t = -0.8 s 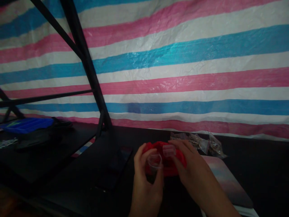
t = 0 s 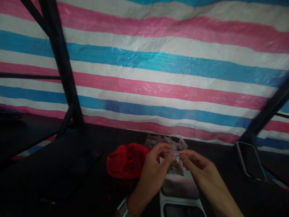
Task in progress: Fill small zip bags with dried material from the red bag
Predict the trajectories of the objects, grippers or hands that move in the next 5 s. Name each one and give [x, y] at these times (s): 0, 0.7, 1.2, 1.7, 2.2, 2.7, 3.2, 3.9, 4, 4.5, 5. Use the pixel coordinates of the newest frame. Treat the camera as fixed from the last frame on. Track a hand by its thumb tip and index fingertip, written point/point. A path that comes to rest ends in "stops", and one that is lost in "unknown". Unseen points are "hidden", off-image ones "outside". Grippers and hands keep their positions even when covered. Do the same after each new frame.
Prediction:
small clear zip bag: [175, 163] [166, 160] [168, 160] [179, 171] [179, 171] [179, 171] [179, 171] [178, 169] [176, 170] [169, 162] [168, 164]
left hand: [173, 152]/[172, 148] [167, 151]/[167, 152] [166, 149]/[168, 152] [158, 147]/[159, 146] [155, 149]/[157, 148] [157, 149]/[159, 149] [159, 155]/[161, 157] [166, 154]/[167, 153] [168, 154]/[167, 151] [168, 151]/[169, 154] [166, 152]/[167, 154]
right hand: [178, 153]/[177, 155] [169, 149]/[167, 153] [173, 150]/[170, 152] [194, 155]/[191, 154] [202, 153]/[197, 152] [201, 154]/[195, 153] [198, 156]/[192, 157] [185, 152]/[183, 149] [183, 152]/[182, 147] [173, 153]/[174, 145] [172, 153]/[173, 144]

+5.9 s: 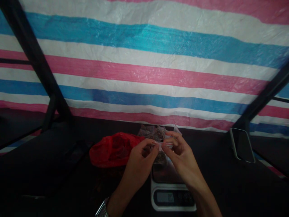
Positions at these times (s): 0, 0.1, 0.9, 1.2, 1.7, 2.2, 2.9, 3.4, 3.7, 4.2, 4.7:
red plastic bag: [113, 151] [113, 151] [113, 151] [113, 151] [113, 151] [113, 151] [113, 146] [100, 152] [97, 155] [100, 158] [94, 156]
white digital scale: [172, 180] [172, 180] [172, 180] [172, 180] [172, 176] [182, 181] [167, 176] stops
small clear zip bag: [160, 154] [160, 154] [195, 141] [186, 138] stops
left hand: [159, 145]/[160, 147] [158, 145]/[159, 148] [145, 136]/[151, 138] [146, 136]/[151, 139] [151, 151]/[156, 152] [159, 151]/[164, 151] [100, 148]/[107, 132] [97, 149]/[105, 139] [94, 150]/[104, 139] [93, 147]/[99, 135] [104, 136]/[114, 133]
right hand: [162, 143]/[165, 134] [161, 143]/[164, 133] [197, 134]/[202, 135] [192, 137]/[191, 133] [183, 149]/[180, 150] [193, 150]/[189, 151] [140, 146]/[138, 139] [124, 145]/[129, 138] [128, 147]/[137, 132] [135, 157]/[127, 150] [181, 134]/[181, 131]

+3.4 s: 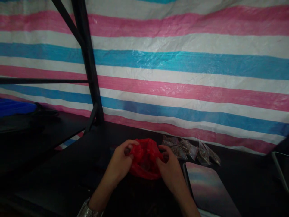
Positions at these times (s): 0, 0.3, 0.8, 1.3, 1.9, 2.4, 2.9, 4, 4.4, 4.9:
red plastic bag: [145, 159] [145, 162] [144, 164] [146, 163] stops
small clear zip bag: [214, 156] [214, 156] [214, 156] [212, 152] [220, 151] [180, 153] [212, 154] [197, 175] [185, 166] [190, 167]
left hand: [136, 155]/[139, 146] [133, 155]/[138, 146] [129, 152]/[132, 142] [147, 145]/[154, 142] [172, 158]/[182, 160] [148, 147]/[153, 146] [142, 165]/[144, 164] [197, 162]/[196, 175] [193, 160]/[192, 165] [203, 169]/[196, 179]
right hand: [155, 155]/[157, 147] [161, 157]/[165, 143] [166, 168]/[158, 159] [210, 150]/[209, 147] [217, 148]/[216, 151] [184, 152]/[177, 146] [219, 151]/[211, 148] [207, 164]/[198, 152] [200, 158]/[197, 157] [198, 163]/[196, 177]

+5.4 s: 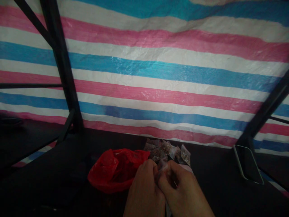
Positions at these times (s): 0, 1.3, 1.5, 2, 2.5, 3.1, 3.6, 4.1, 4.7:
red plastic bag: [116, 170] [119, 174] [116, 173] [122, 172] [128, 169] stops
small clear zip bag: [162, 172] [125, 165] [125, 165] [125, 159] [126, 162] [128, 163] [208, 175] [213, 183] [213, 183]
small clear zip bag: [185, 156] [185, 156] [185, 156] [185, 156] [185, 156] [185, 156] [185, 156] [184, 154] [164, 150]
left hand: [155, 175]/[159, 177] [106, 170]/[115, 161] [110, 167]/[118, 157] [121, 157]/[127, 150] [124, 156]/[130, 158] [126, 154]/[129, 155] [127, 147]/[129, 149] [131, 145]/[133, 148] [165, 160]/[166, 162]
right hand: [158, 175]/[162, 184] [134, 159]/[132, 151] [137, 159]/[130, 150] [135, 151]/[129, 151] [138, 156]/[133, 149] [141, 153]/[139, 149] [213, 168]/[208, 166] [186, 147]/[182, 145] [167, 148]/[171, 139]

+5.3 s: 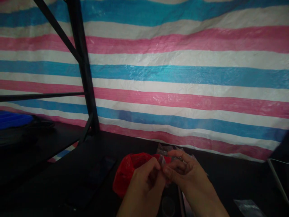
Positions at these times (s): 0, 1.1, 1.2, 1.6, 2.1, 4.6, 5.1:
red plastic bag: [130, 172] [142, 178] [140, 178] [145, 180] stops
small clear zip bag: [163, 163] [152, 165] [150, 165] [145, 164] [143, 168] [243, 200] [243, 200]
small clear zip bag: hidden hidden hidden hidden hidden [187, 161] [179, 160]
left hand: [166, 167]/[163, 180] [122, 176]/[135, 156] [122, 175]/[135, 156] [136, 166]/[144, 166] [135, 156]/[143, 159] [140, 152]/[140, 148] [165, 160]/[166, 159]
right hand: [160, 168]/[167, 155] [152, 162]/[153, 152] [151, 162]/[151, 154] [144, 168]/[143, 153] [153, 159]/[146, 154] [193, 161]/[192, 159] [180, 154]/[183, 143]

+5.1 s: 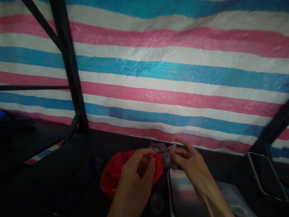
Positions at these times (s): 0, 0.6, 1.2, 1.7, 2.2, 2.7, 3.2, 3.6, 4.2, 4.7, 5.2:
small clear zip bag: [169, 157] [155, 173] [135, 157] [132, 162] [125, 160] [127, 157] [136, 169] [216, 174] [224, 190] stops
small clear zip bag: [186, 163] [186, 163] [186, 163] [186, 163] [186, 163] [186, 163] [186, 163] [186, 163] [186, 163] [186, 163] [160, 152]
left hand: [154, 157]/[156, 156] [160, 161]/[156, 175] [138, 150]/[135, 163] [127, 159]/[133, 156] [131, 157]/[140, 155] [126, 150]/[133, 152] [136, 154]/[143, 154] [119, 149]/[123, 146] [121, 149]/[125, 148] [121, 149]/[125, 148] [159, 168]/[163, 163]
right hand: [170, 151]/[174, 140] [154, 171]/[155, 148] [146, 154]/[146, 151] [142, 164]/[140, 152] [143, 157]/[141, 145] [170, 147]/[174, 144] [148, 157]/[146, 155] [224, 169]/[225, 166] [191, 162]/[192, 160] unknown

